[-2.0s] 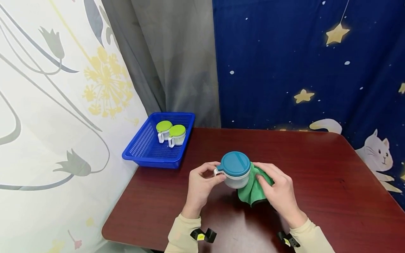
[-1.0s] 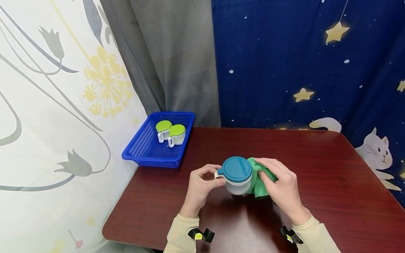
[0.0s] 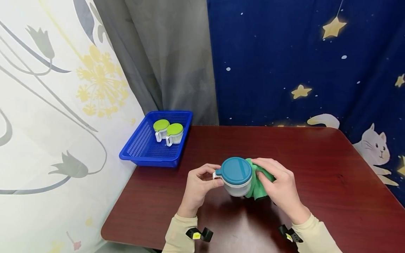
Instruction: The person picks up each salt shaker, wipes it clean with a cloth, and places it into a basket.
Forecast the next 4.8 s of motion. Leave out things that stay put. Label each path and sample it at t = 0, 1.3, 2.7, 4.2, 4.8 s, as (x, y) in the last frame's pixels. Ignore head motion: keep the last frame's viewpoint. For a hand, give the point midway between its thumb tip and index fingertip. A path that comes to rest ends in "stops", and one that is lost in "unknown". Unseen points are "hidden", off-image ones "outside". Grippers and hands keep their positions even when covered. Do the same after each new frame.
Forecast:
salt shaker with teal lid: (236, 176) (240, 177) (243, 179) (242, 182) (245, 187)
green cloth: (258, 180) (260, 186) (264, 177) (264, 177) (256, 169)
left hand: (218, 179) (221, 178) (225, 182) (223, 184) (225, 186)

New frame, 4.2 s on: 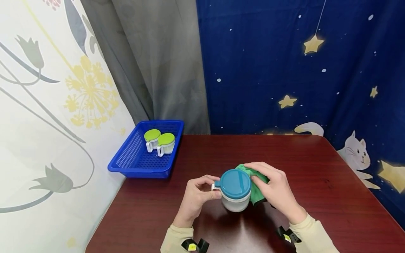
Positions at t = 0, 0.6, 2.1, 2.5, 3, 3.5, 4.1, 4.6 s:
salt shaker with teal lid: (235, 190) (238, 195) (235, 190) (234, 188) (231, 184) (231, 182) stops
green cloth: (256, 184) (248, 176) (254, 200) (254, 198) (256, 191) (255, 184) (250, 179) (241, 171)
left hand: (216, 192) (218, 195) (217, 191) (216, 188) (213, 186) (214, 186) (221, 185) (222, 184)
right hand: (245, 172) (243, 170) (239, 181) (243, 180) (247, 175) (249, 171) (242, 173) (233, 178)

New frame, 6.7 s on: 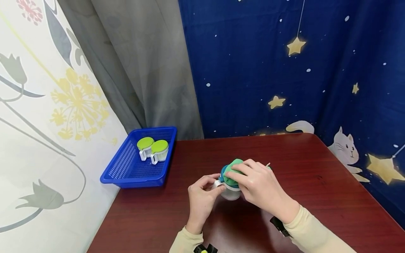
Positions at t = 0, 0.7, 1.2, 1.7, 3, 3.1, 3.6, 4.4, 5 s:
green cloth: (234, 172) (239, 173) (244, 172) (240, 173) (237, 171) (238, 171) (243, 172) (231, 174) (230, 174)
right hand: (229, 177) (235, 173) (240, 170) (236, 171) (234, 171) (236, 170) (239, 168) (229, 175) (228, 175)

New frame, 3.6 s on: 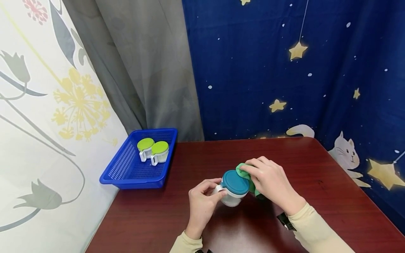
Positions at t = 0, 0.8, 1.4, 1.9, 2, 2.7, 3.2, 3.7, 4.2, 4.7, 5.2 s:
salt shaker with teal lid: (234, 188) (234, 191) (234, 191) (234, 190) (234, 190) (226, 184) (216, 177) (200, 169) (179, 161) (159, 155) (146, 156)
green cloth: (245, 174) (233, 176) (232, 176) (238, 174) (238, 174) (249, 186) (250, 191) (260, 191) (269, 186) (282, 184) (292, 185)
left hand: (221, 191) (223, 191) (224, 192) (222, 192) (222, 191) (214, 186) (202, 178) (185, 171) (164, 163) (145, 157) (133, 159)
right hand: (241, 171) (231, 177) (230, 177) (234, 174) (235, 174) (240, 175) (243, 178) (253, 178) (262, 173) (274, 172) (284, 172)

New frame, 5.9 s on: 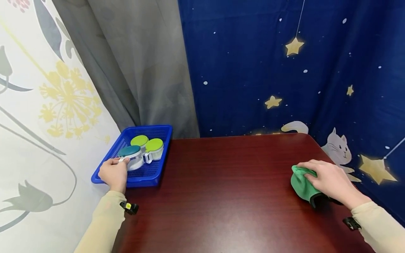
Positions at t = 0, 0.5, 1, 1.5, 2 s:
green cloth: (305, 185) (310, 189) (310, 194) stops
left hand: (120, 160) (123, 161) (124, 161) (126, 162) (128, 164)
right hand: (298, 171) (305, 175) (305, 183) (306, 186) (308, 188)

